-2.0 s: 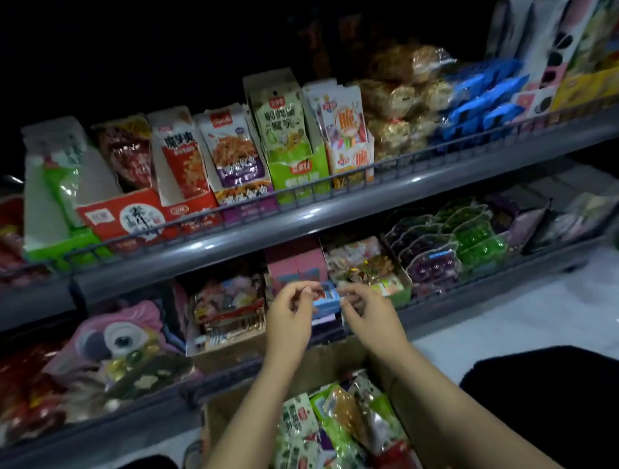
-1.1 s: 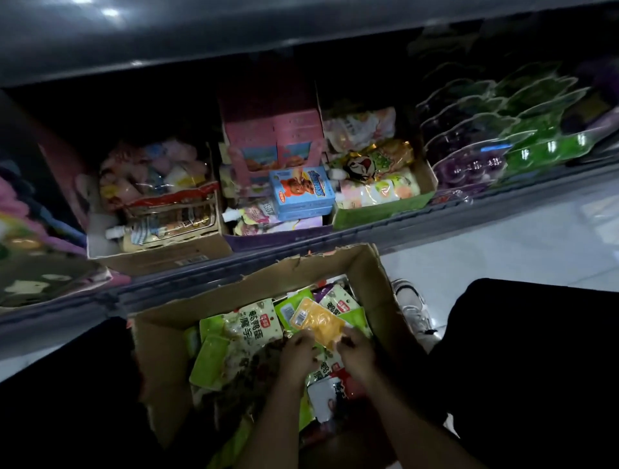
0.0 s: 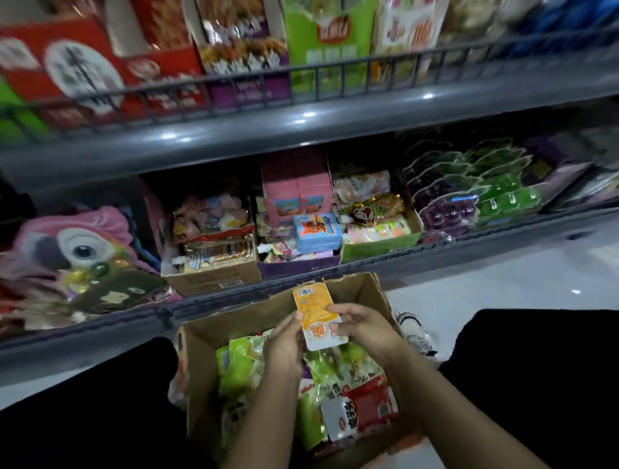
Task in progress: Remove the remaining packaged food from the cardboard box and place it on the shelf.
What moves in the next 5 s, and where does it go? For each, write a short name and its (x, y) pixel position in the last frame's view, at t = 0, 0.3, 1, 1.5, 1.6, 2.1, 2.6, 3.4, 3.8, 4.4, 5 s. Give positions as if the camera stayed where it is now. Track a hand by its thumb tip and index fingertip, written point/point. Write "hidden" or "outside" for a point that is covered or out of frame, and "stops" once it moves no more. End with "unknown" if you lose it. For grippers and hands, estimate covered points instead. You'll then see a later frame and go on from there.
orange and white snack packet: (319, 315) (321, 281) (358, 125) outside outside outside outside outside stops
green and white konjac pouch: hidden hidden hidden hidden hidden hidden hidden hidden hidden (307, 383) (308, 396)
left hand: (304, 318)/(304, 314) (298, 274)/(301, 277) (343, 118)/(344, 124) outside outside outside outside (321, 161)/(335, 151) (287, 304)/(293, 302) (288, 371)/(270, 361) (303, 396)/(299, 373)
right hand: (328, 330)/(325, 311) (334, 290)/(321, 267) (405, 62)/(389, 152) outside outside (424, 39)/outside (407, 63)/outside (346, 171)/(348, 136) (322, 312)/(322, 297) (331, 391)/(331, 372) (321, 392)/(327, 377)

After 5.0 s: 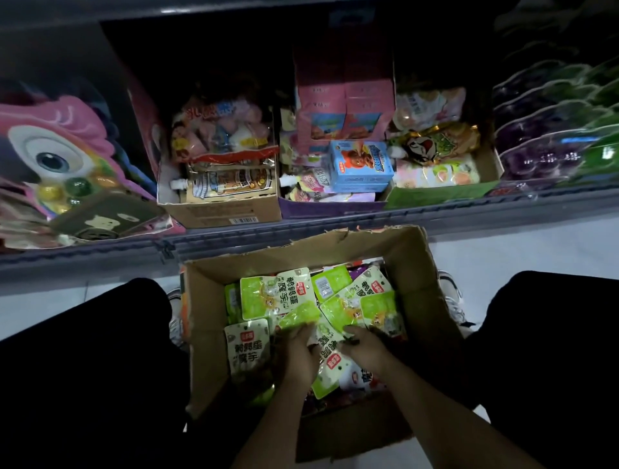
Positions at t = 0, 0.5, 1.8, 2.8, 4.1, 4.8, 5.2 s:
green and white konjac pouch: (322, 346) (327, 330) outside outside outside outside outside
left hand: (316, 346)/(313, 322) (320, 326)/(280, 295) unknown
right hand: (337, 345)/(343, 328) (342, 323)/(342, 326) unknown

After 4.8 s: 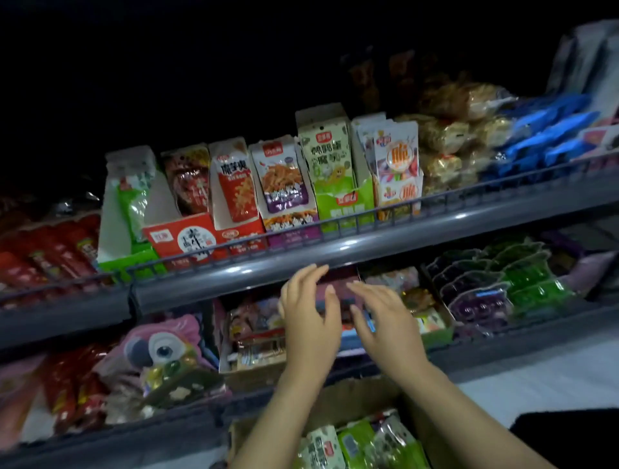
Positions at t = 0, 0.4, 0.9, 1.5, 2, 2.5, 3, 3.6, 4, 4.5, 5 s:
green and white konjac pouch: hidden hidden (384, 444) (387, 456) (355, 459) (344, 408) (348, 284) (354, 139) (336, 127) (337, 160) (337, 161)
left hand: (330, 286)/(331, 266) (344, 393)/(340, 381) (367, 461)/(357, 445) (375, 464)/(374, 467) (345, 453)/(342, 467) (327, 408)/(322, 420) (319, 283)/(316, 295) (315, 202)/(313, 173) (323, 196)/(323, 174) (329, 218)/(323, 184) (323, 207)/(315, 165)
right hand: (353, 305)/(346, 287) (377, 417)/(374, 398) outside/(399, 452) outside/(399, 458) (358, 445)/(365, 431) (351, 399)/(366, 382) (364, 272)/(362, 269) (360, 115)/(363, 107) (327, 100)/(338, 81) (337, 127)/(336, 119) (340, 122)/(338, 108)

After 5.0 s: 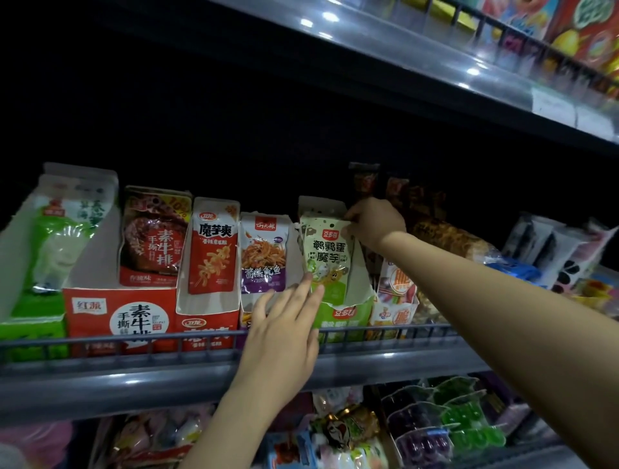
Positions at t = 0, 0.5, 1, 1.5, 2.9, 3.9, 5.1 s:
green and white konjac pouch: outside outside outside outside outside (326, 404) (338, 253)
left hand: (320, 319)/(325, 271) (309, 390)/(318, 340) outside outside outside (277, 412)/(285, 395) (332, 333)/(328, 282)
right hand: (346, 226)/(344, 212) (343, 271)/(342, 253) outside outside outside (360, 399)/(388, 347) (338, 227)/(338, 208)

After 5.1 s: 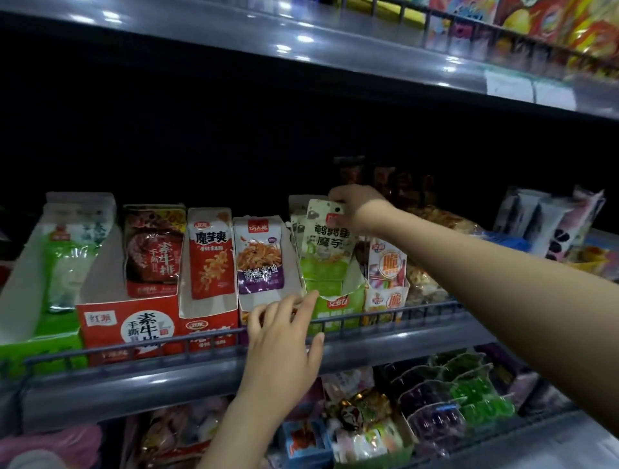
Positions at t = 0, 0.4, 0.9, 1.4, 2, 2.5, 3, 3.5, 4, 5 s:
green and white konjac pouch: (327, 247) (316, 254) (319, 253) (322, 255) (322, 255) (322, 255) (322, 255) (322, 255) (322, 255) hidden
green and white konjac pouch: outside outside outside outside outside outside outside outside outside (341, 257)
left hand: (325, 321)/(317, 275) (320, 342)/(315, 290) (316, 326)/(311, 276) (301, 445)/(304, 400) outside outside outside outside outside (325, 210)/(324, 216)
right hand: (325, 222)/(323, 203) (313, 228)/(307, 206) (325, 225)/(319, 205) (325, 326)/(326, 303) outside outside outside outside outside (374, 206)/(385, 219)

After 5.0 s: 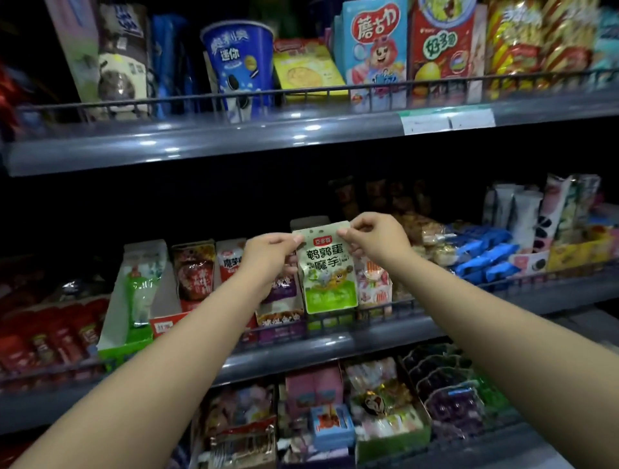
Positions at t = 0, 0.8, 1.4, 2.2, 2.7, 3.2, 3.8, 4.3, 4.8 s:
left hand: (300, 236)/(302, 240) (301, 244)/(296, 242) (296, 247)/(293, 245) (299, 403)/(304, 395) outside outside outside outside outside
right hand: (336, 228)/(345, 238) (327, 241)/(333, 237) (330, 237)/(334, 232) (315, 413)/(315, 411) outside outside outside outside outside

